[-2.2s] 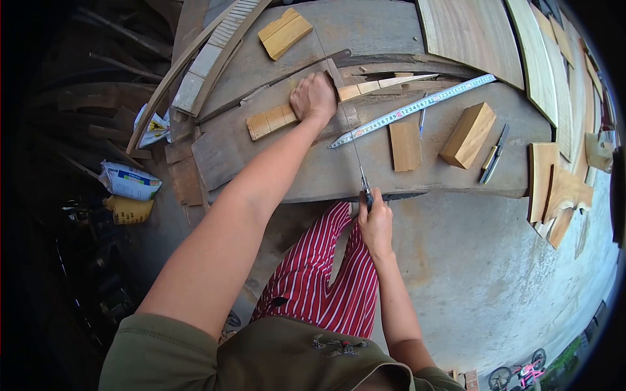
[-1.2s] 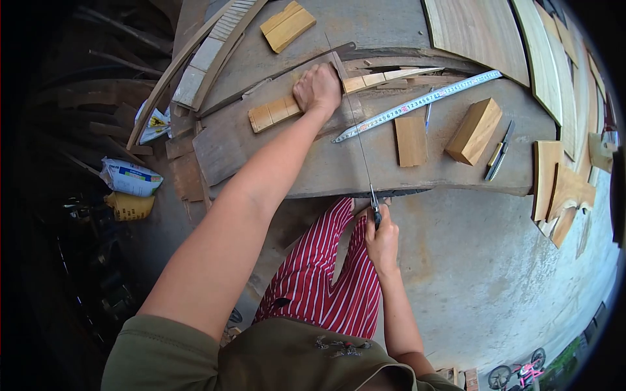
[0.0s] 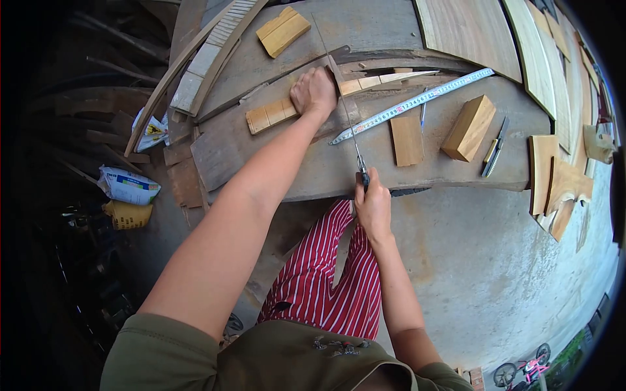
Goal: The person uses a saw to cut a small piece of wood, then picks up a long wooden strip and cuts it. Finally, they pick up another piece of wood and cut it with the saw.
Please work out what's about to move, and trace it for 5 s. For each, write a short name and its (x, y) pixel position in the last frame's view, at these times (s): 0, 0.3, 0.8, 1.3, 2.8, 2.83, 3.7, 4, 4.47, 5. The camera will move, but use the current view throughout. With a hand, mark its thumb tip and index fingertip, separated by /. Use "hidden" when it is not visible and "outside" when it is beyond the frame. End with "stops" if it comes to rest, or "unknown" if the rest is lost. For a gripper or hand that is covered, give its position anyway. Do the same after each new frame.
hand saw with black handle: (347, 117) (358, 147) (355, 141) (351, 113) (356, 125) (358, 133) (353, 111) (363, 155) (360, 139) (359, 135)
left hand: (321, 74)/(322, 78) (324, 71)/(321, 78) (324, 73)/(323, 78) (325, 72)/(324, 79) (334, 71)/(328, 78) (334, 71)/(327, 78) (331, 72)/(327, 78) stops
right hand: (362, 184)/(367, 181) (366, 216)/(371, 213) (366, 209)/(371, 204) (361, 176)/(367, 177) (368, 187)/(373, 185) (370, 197)/(375, 195) (364, 179)/(370, 176) (374, 224)/(379, 218) (368, 202)/(373, 200) (370, 196)/(375, 193)

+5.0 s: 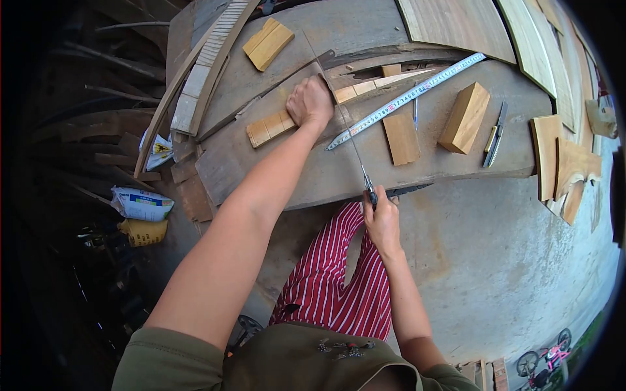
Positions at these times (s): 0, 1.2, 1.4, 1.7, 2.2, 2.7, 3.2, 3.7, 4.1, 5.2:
hand saw with black handle: (352, 139) (360, 162) (344, 118) (361, 163) (358, 155) (351, 134) (344, 119) (340, 109) (348, 128) (362, 154)
right hand: (368, 198)/(373, 195) (376, 225)/(381, 222) (362, 183)/(368, 179) (376, 229)/(380, 223) (374, 218)/(378, 213) (369, 197)/(374, 193) (363, 180)/(368, 179) (359, 170)/(366, 169) (363, 192)/(369, 190) (378, 217)/(382, 214)

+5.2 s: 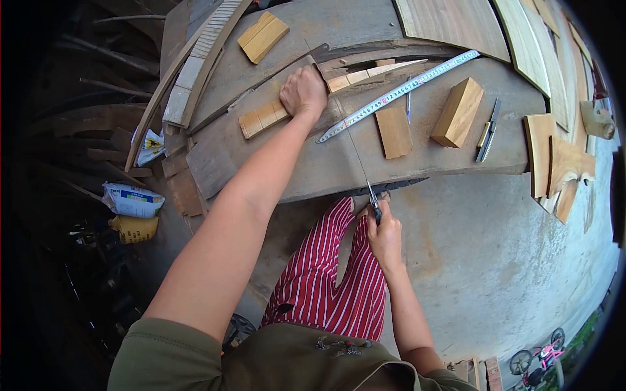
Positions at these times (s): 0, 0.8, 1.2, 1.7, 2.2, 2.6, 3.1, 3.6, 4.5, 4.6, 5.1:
hand saw with black handle: (354, 147) (334, 100) (346, 127) (354, 149) (359, 165) (344, 129) (335, 101) (342, 119) (361, 159) (373, 154) (406, 197)
left hand: (310, 71)/(309, 78) (312, 70)/(311, 76) (313, 67)/(310, 74) (313, 69)/(312, 74) (312, 70)/(313, 77) (311, 71)/(313, 77) (314, 66)/(311, 75) (311, 69)/(311, 76) (314, 63)/(312, 75) (315, 62)/(313, 74) (311, 87)/(302, 83)
right hand: (370, 211)/(374, 207) (351, 162)/(359, 161) (362, 191)/(367, 187) (369, 217)/(373, 211) (370, 232)/(374, 227) (359, 193)/(366, 191) (352, 168)/(359, 166) (358, 185)/(363, 183) (377, 232)/(381, 236) (384, 236)/(388, 242) (410, 271)/(415, 273)

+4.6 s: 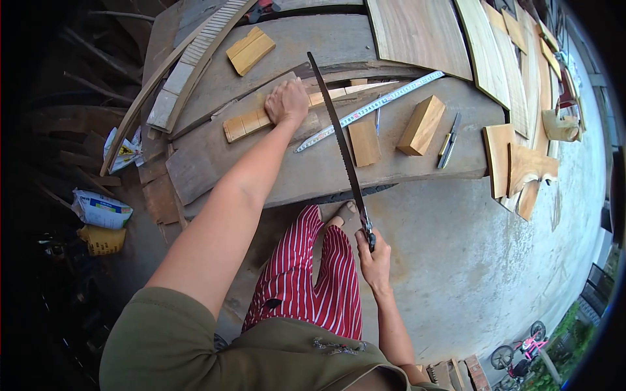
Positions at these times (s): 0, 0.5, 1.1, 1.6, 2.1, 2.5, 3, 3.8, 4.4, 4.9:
hand saw with black handle: (347, 161) (377, 198) (365, 167) (362, 173) (348, 165) (345, 165) (342, 175) (368, 157) (374, 123) (380, 142)
tapered wooden strip with cross marks: (312, 100) (308, 102) (293, 112) (293, 113) (291, 114) (283, 110) (286, 109) (285, 110) stops
left hand: (298, 79)/(295, 89) (295, 101)/(286, 97) (265, 141)/(259, 122) (265, 145)/(260, 123) (267, 145)/(264, 125) (255, 138)/(253, 114) (254, 141)/(254, 115) (259, 146)/(253, 119) (267, 168)/(242, 140) (259, 164)/(243, 136)
right hand: (359, 233)/(362, 239) (385, 263)/(389, 265) (375, 256)/(381, 257) (365, 255)/(372, 256) (353, 247)/(360, 249) (349, 248)/(357, 249) (347, 253)/(356, 255) (390, 217)/(398, 217) (410, 181)/(417, 179) (403, 185)/(409, 184)

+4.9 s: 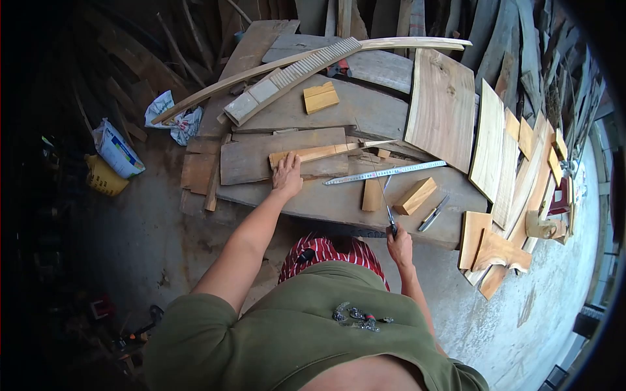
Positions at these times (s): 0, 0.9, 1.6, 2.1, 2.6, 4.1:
hand saw with black handle: (383, 195) (341, 204) (329, 202) (305, 201) (299, 203) (300, 202)
left hand: (299, 180)/(297, 156) (295, 165)/(296, 149) (320, 199)/(322, 192) (314, 213)/(316, 219) (308, 215)/(311, 221) (311, 218)/(314, 222)
right hand: (389, 227)/(393, 230) (339, 251)/(344, 252) (323, 253)/(335, 253) unknown

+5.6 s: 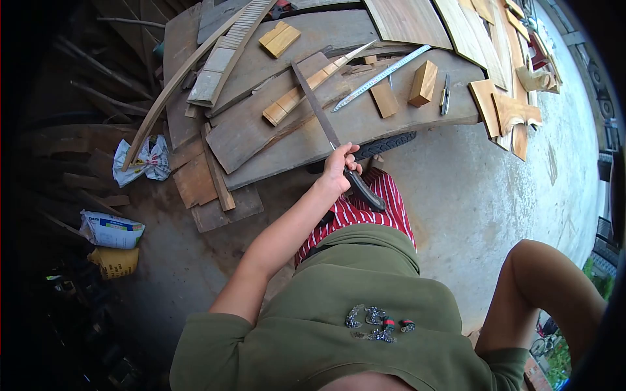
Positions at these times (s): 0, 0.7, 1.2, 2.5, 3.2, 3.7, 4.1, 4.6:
hand saw with black handle: (331, 134) (345, 115) (379, 89) (351, 101) (350, 90) (347, 87) (358, 91) (359, 102)
tapered wooden strip with cross marks: (315, 81) (315, 81) (315, 81) (337, 70) stops
left hand: (349, 141)/(354, 147) (367, 128)/(375, 136) (347, 114)/(330, 93) (330, 69)/(325, 66) (329, 69)/(325, 66) (326, 65)/(321, 66) (331, 72)/(323, 69) (327, 72)/(321, 68)

